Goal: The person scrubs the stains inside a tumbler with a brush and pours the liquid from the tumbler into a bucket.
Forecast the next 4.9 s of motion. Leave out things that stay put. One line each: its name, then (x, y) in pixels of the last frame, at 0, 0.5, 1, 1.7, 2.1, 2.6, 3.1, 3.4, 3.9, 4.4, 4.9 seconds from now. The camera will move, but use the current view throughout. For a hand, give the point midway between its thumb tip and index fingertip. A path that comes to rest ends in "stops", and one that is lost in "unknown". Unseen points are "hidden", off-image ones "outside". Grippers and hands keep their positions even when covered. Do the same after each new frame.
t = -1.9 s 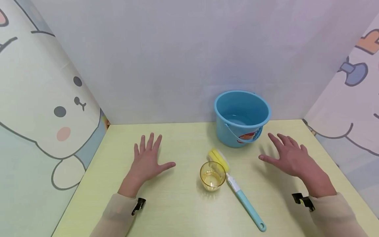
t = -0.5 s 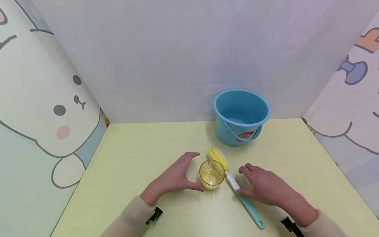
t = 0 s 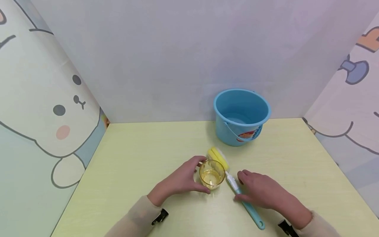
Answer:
yellow sponge brush with teal handle: (235, 186) (238, 183) (241, 180) (246, 167) (249, 161) (251, 155) (252, 150) (253, 153) (251, 154) (243, 155) (231, 156)
right hand: (240, 196) (243, 195) (247, 190) (255, 175) (257, 168) (259, 163) (263, 156) (266, 157) (265, 156) (256, 151) (242, 152)

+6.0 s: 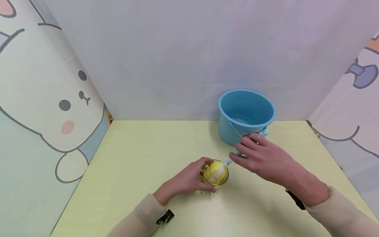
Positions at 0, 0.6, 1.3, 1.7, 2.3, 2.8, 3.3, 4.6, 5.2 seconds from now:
yellow sponge brush with teal handle: (233, 159) (234, 157) (234, 159) (233, 155) (237, 153) (242, 157) (241, 157) (238, 151) (243, 153)
right hand: (243, 160) (245, 158) (245, 160) (242, 154) (247, 153) (251, 151) (251, 154) (248, 151) (253, 151)

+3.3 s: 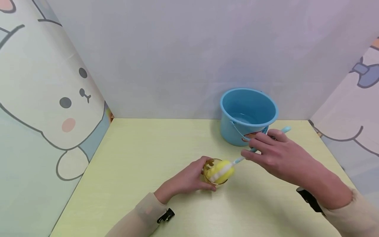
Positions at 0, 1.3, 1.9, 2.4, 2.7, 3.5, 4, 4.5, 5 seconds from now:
yellow sponge brush with teal handle: (243, 157) (239, 151) (244, 153) (245, 156) (242, 155) (240, 148) (245, 146) (249, 149) (249, 155)
right hand: (254, 154) (250, 150) (255, 151) (252, 154) (250, 152) (247, 148) (252, 146) (256, 147) (257, 154)

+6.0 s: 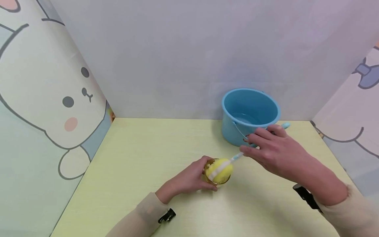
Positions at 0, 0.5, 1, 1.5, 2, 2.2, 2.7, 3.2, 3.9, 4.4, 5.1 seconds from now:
yellow sponge brush with teal handle: (243, 153) (242, 149) (244, 147) (248, 148) (252, 149) (253, 149) (258, 149) (263, 149) (268, 149) (270, 150) (273, 149)
right hand: (249, 152) (247, 149) (248, 147) (252, 149) (257, 151) (259, 152) (265, 152) (270, 152) (276, 152) (280, 153) (284, 152)

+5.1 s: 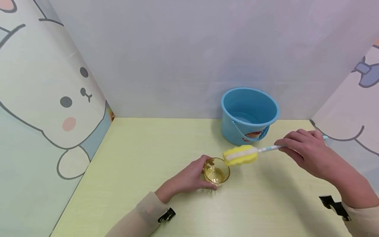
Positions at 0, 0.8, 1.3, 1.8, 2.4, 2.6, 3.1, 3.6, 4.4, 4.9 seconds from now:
yellow sponge brush with teal handle: (272, 148) (273, 148) (268, 152) (264, 155) (263, 161) (263, 162) (262, 164) stops
right hand: (283, 151) (282, 152) (276, 156) (269, 160) (270, 166) (270, 168) (270, 170) (269, 170) (272, 161) (279, 141)

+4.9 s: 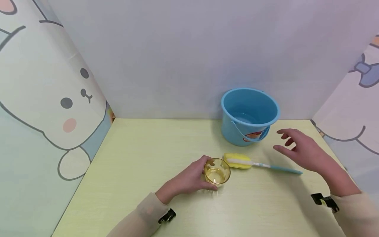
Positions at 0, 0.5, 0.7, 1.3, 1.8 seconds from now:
right hand: (279, 142) (286, 119) (287, 111) (285, 98) (279, 98)

